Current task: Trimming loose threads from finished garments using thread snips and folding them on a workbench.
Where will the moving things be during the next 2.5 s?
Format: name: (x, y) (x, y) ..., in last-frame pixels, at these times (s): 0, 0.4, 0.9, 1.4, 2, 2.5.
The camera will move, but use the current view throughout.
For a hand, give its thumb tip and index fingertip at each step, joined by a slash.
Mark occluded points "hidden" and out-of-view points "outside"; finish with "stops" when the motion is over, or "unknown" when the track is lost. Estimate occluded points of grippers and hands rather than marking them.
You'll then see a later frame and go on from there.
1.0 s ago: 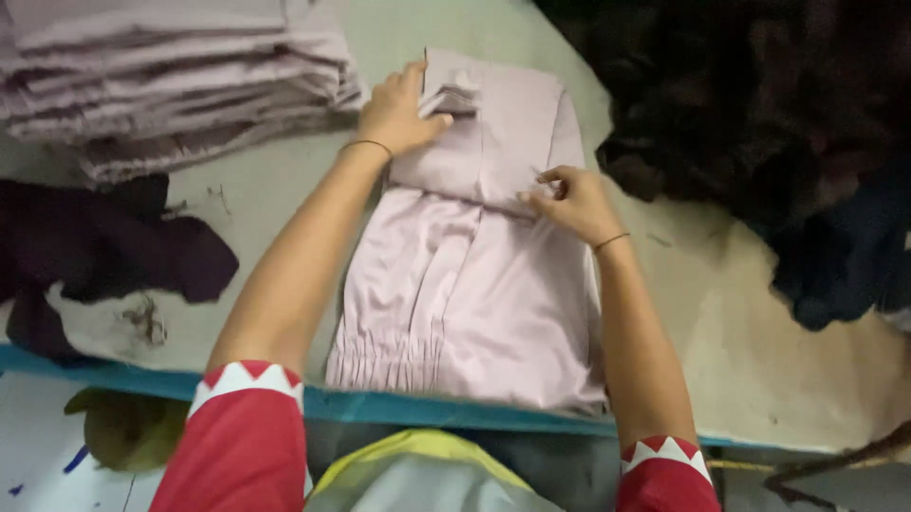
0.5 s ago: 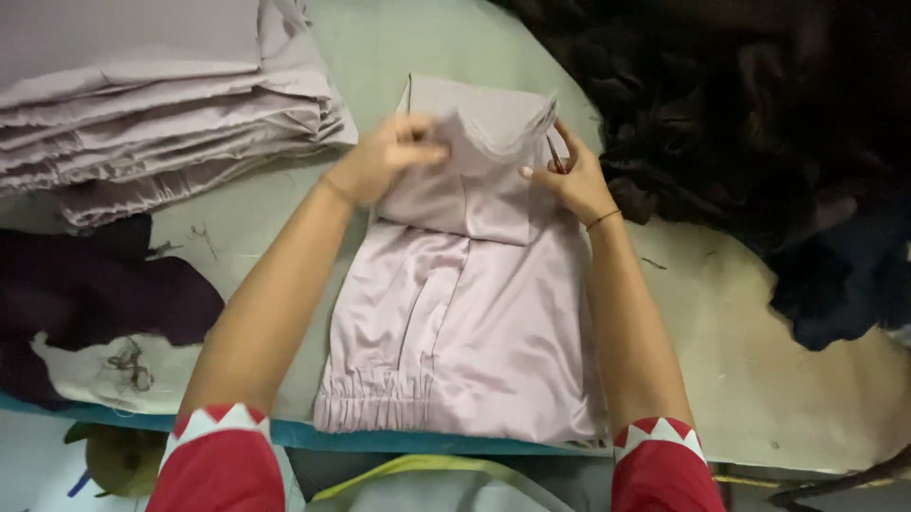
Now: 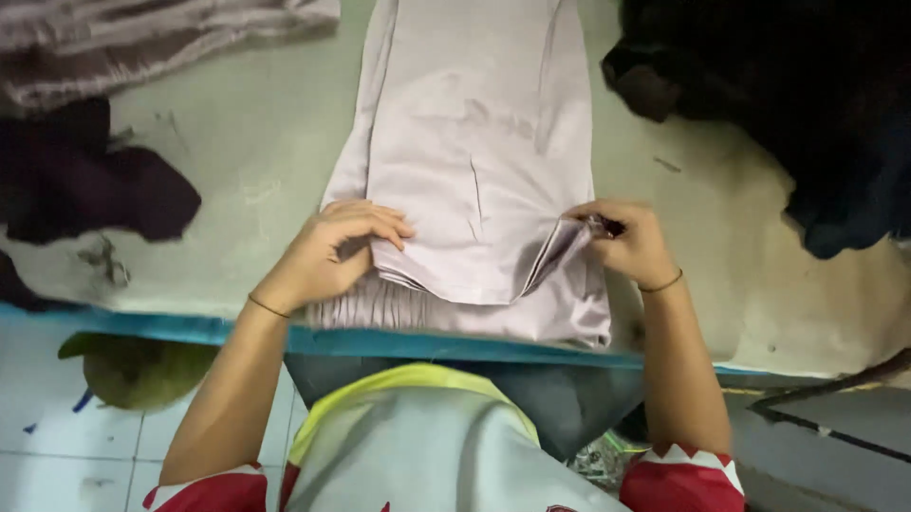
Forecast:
pale pink trousers: (470, 178) (469, 207) (468, 193) (466, 177) (471, 169) (479, 158)
thread snips: (604, 225) (612, 282) (613, 307) (606, 98) outside (643, 206)
left hand: (380, 253)/(400, 252) (360, 294)/(378, 297) (351, 304)/(332, 253) (380, 58)/(356, 37) outside (353, 170)/(381, 156)
right hand: (591, 239)/(572, 216) (592, 283)/(581, 270) (586, 307)/(597, 276) (592, 100)/(595, 122) outside (608, 220)/(595, 193)

